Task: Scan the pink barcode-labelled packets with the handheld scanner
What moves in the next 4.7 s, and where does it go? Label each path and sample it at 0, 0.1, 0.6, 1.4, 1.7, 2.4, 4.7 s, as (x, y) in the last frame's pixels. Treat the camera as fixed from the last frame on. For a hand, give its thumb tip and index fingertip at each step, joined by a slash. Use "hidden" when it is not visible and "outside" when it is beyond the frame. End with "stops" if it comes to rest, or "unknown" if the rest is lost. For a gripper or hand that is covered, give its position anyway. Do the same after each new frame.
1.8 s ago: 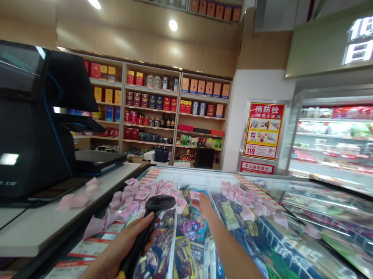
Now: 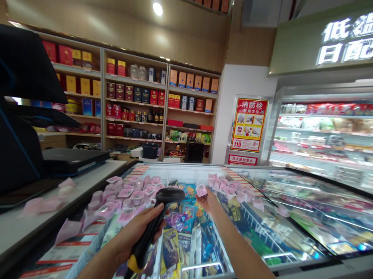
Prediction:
black and yellow barcode scanner: (154, 222) (154, 221) (139, 219) (155, 216) (164, 219) (156, 218) (160, 223)
pink barcode-labelled packet: (201, 190) (198, 191) (190, 192) hidden hidden hidden hidden
pink barcode-labelled packet: hidden hidden hidden (226, 188) (225, 191) (195, 191) hidden
left hand: (166, 204)/(168, 215) (165, 203)/(167, 215) (148, 202)/(152, 212) (162, 201)/(165, 212) (174, 201)/(173, 212) (165, 200)/(168, 210) (170, 204)/(173, 215)
right hand: (205, 188)/(202, 190) (201, 189)/(198, 191) (192, 189)/(191, 191) (227, 192)/(230, 186) (224, 195)/(228, 188) (196, 195)/(198, 186) (203, 187)/(203, 190)

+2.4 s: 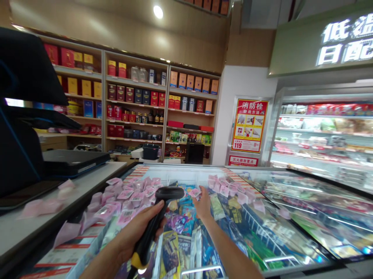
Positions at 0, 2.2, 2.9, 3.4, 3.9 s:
black and yellow barcode scanner: (156, 220) (160, 225) (126, 225) (146, 218) (154, 214)
left hand: (164, 202)/(168, 212) (169, 206)/(173, 218) (137, 207)/(136, 222) (155, 203)/(157, 216) (163, 200)/(164, 212)
right hand: (196, 197)/(199, 187) (204, 188)/(204, 191) unknown

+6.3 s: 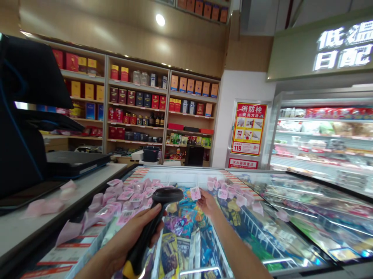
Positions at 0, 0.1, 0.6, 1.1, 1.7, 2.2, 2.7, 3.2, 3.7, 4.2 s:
black and yellow barcode scanner: (152, 223) (149, 223) (136, 222) (153, 218) (161, 221) (157, 226) (153, 225) (149, 219) (161, 209) (160, 215)
pink barcode-labelled packet: (195, 193) (193, 194) (182, 197) hidden hidden hidden hidden hidden hidden hidden
pink barcode-labelled packet: (223, 194) (223, 194) (223, 194) (223, 194) (217, 193) (197, 197) (190, 199) (180, 198) hidden hidden
pink barcode-labelled packet: hidden hidden hidden hidden hidden hidden hidden hidden (211, 181) (204, 191)
left hand: (162, 205)/(165, 216) (160, 204)/(163, 215) (147, 203)/(150, 215) (163, 201)/(165, 212) (172, 204)/(173, 215) (167, 208)/(168, 222) (164, 208)/(164, 221) (159, 204)/(159, 215) (167, 200)/(168, 214) (169, 200)/(171, 210)
right hand: (200, 190)/(199, 189) (199, 192)/(198, 190) (185, 196)/(183, 193) (206, 191)/(206, 185) (219, 193)/(218, 194) (199, 198)/(199, 200) (192, 201)/(193, 203) (203, 190)/(203, 189) (209, 186)/(213, 181) (207, 197)/(206, 188)

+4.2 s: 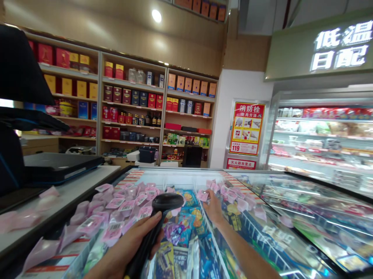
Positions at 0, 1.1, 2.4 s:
black and yellow barcode scanner: (151, 232) (143, 228) (159, 231)
pink barcode-labelled packet: (203, 196) (188, 197) hidden
left hand: (162, 213)/(165, 224) (156, 213)/(158, 228) (168, 216)/(170, 232)
right hand: (206, 202)/(205, 193) (190, 203)/(192, 193) (207, 187)/(205, 187)

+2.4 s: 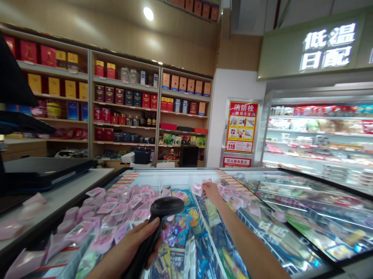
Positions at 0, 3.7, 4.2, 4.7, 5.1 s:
black and yellow barcode scanner: (151, 235) hidden hidden hidden (105, 277)
pink barcode-labelled packet: (279, 216) (263, 192) hidden hidden hidden
right hand: (203, 187)/(200, 187) (257, 192)/(252, 193) unknown

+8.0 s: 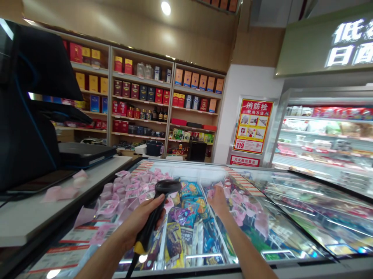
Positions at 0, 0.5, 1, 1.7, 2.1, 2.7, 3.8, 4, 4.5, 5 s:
black and yellow barcode scanner: (154, 213) (154, 215) (158, 217) (139, 209) (150, 214) (167, 222) (159, 213) (162, 214) (158, 206) (162, 207)
pink barcode-labelled packet: (211, 193) (202, 195) (196, 189) (184, 187) (183, 188) hidden hidden hidden hidden hidden
pink barcode-labelled packet: (232, 216) (232, 216) (232, 216) (232, 216) (232, 216) (227, 214) (206, 196) (203, 191) (195, 189) (192, 187)
left hand: (164, 195)/(164, 205) (163, 198)/(166, 206) (168, 198)/(169, 209) (149, 195)/(153, 203) (159, 198)/(160, 209) (177, 204)/(181, 214) (168, 197)/(171, 205) (171, 197)/(172, 207) (166, 190)/(170, 199) (171, 190)/(173, 199)
right hand: (211, 198)/(211, 189) (201, 199)/(204, 186) (194, 193)/(201, 179) (185, 184)/(186, 182) (191, 185)/(193, 181) (230, 223)/(225, 203) (208, 202)/(207, 188) (205, 196)/(204, 185) (196, 193)/(197, 187) (192, 194)/(194, 183)

